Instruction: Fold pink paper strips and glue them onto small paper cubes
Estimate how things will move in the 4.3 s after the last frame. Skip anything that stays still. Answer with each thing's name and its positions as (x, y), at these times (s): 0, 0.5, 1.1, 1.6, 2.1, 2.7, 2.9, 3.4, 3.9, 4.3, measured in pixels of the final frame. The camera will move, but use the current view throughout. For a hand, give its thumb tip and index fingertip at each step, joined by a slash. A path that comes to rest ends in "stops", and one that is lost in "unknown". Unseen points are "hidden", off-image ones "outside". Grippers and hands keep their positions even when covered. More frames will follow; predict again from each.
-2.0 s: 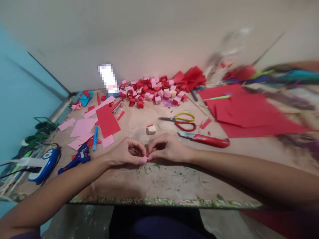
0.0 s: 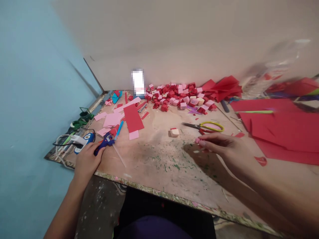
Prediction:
folded pink paper strip: (197, 141) (198, 137) (182, 162) (185, 151) (178, 160) (174, 160) stops
blue hot glue gun: (106, 142) (106, 143) (106, 143) (106, 143) (106, 143) (106, 143) (106, 143) (106, 143) (99, 136) (91, 135)
cream open paper cube: (174, 133) (174, 133) (179, 143) (183, 154) (180, 147) stops
small red paper cube: (173, 129) (173, 129) (176, 149) (169, 140) (169, 147) stops
left hand: (104, 146)/(103, 142) (156, 144)/(157, 141) (178, 150)/(186, 140) (171, 140)/(175, 142) (118, 142)/(116, 140) (93, 127)/(99, 127) (96, 114)/(98, 115) (107, 127)/(102, 131) (97, 141)/(97, 138) (88, 143)/(85, 132)
right hand: (197, 140)/(199, 141) (198, 135)/(197, 136) (184, 161)/(181, 163) (189, 149)/(185, 150) (183, 159)/(178, 161) (177, 161)/(173, 162) (177, 160)/(174, 162) stops

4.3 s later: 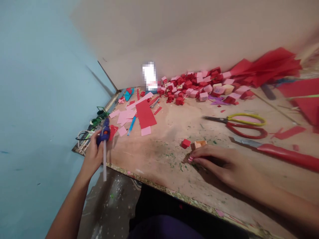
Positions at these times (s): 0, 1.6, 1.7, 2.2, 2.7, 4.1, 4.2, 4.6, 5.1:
folded pink paper strip: (190, 159) (190, 161) (187, 160) (176, 159) stops
blue hot glue gun: (105, 132) hidden (132, 159) (143, 160) (141, 161) stops
right hand: (193, 157)/(190, 160) (189, 157)/(191, 159) (185, 159)/(188, 159) (178, 159)/(179, 156) stops

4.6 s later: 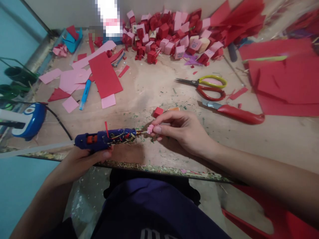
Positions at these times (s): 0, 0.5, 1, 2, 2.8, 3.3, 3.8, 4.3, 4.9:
folded pink paper strip: (151, 129) (150, 131) (149, 131) (150, 131) (150, 131) (152, 131) (163, 120) (212, 80) (190, 95)
blue hot glue gun: (106, 139) (104, 137) (103, 138) (103, 138) (104, 138) (106, 139) (95, 131) (56, 114) (66, 119)
left hand: (109, 150)/(109, 150) (108, 149)/(109, 151) (108, 149)/(110, 149) (108, 150)/(109, 150) (108, 150)/(111, 149) (110, 150)/(111, 149) (99, 139)/(102, 139) (54, 124)/(52, 108) (129, 127)/(131, 120)
right hand: (152, 128)/(154, 126) (151, 130)/(152, 129) (150, 132)/(151, 129) (150, 130)/(151, 128) (150, 130)/(151, 128) (152, 129)/(154, 127) (163, 120)/(165, 117) (214, 79)/(217, 77) (193, 91)/(193, 92)

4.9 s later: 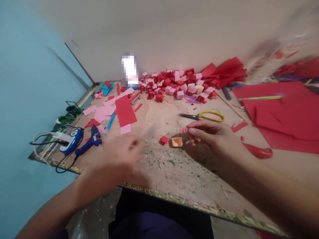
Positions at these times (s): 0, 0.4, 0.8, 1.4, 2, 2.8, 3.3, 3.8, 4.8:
folded pink paper strip: (184, 130) (192, 126) (199, 124) (190, 135) (180, 154) (178, 156) (178, 156) (177, 156) (179, 155)
cream open paper cube: (177, 141) (177, 141) (176, 151) (177, 155) (180, 159) (178, 159) (178, 158) (177, 158) (178, 155)
left hand: (138, 151)/(141, 146) (178, 153)/(185, 139) (175, 154)/(182, 143) (173, 158)/(180, 150) (176, 160)/(180, 157) (175, 158)/(178, 159) stops
right hand: (185, 128)/(188, 128) (193, 127)/(194, 124) (201, 125)/(202, 122) (197, 136)/(197, 137) (193, 154)/(191, 161) (185, 159)/(187, 169) (181, 161)/(183, 166) (180, 162)/(183, 165) (184, 158)/(184, 163)

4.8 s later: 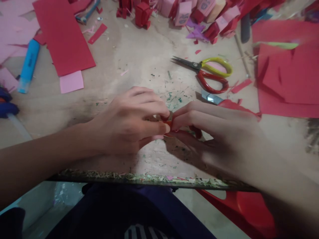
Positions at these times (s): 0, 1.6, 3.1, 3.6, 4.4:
right hand: (177, 131)/(176, 138) (178, 134)/(173, 134) (174, 137)/(170, 137) (176, 136)/(168, 138) (177, 129)/(170, 133)

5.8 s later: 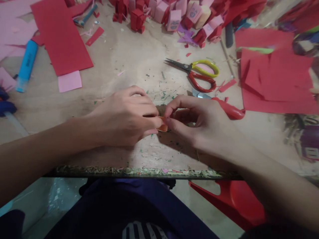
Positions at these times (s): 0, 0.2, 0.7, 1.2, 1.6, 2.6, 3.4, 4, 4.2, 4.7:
left hand: (158, 127)/(156, 125) (159, 128)/(158, 124) (158, 126)/(156, 124) (158, 127)/(156, 123) (155, 127)/(160, 123) (158, 133)/(168, 124) (156, 125)/(162, 122) (162, 118)/(157, 124) (159, 116)/(156, 122) (156, 115)/(155, 122)
right hand: (166, 122)/(167, 122) (166, 123)/(168, 122) (165, 123)/(168, 122) (163, 123)/(166, 121) (163, 132)/(163, 119) (170, 128)/(163, 125) (169, 128)/(163, 128) (168, 127)/(161, 124) (164, 127)/(158, 122) (162, 129)/(157, 122)

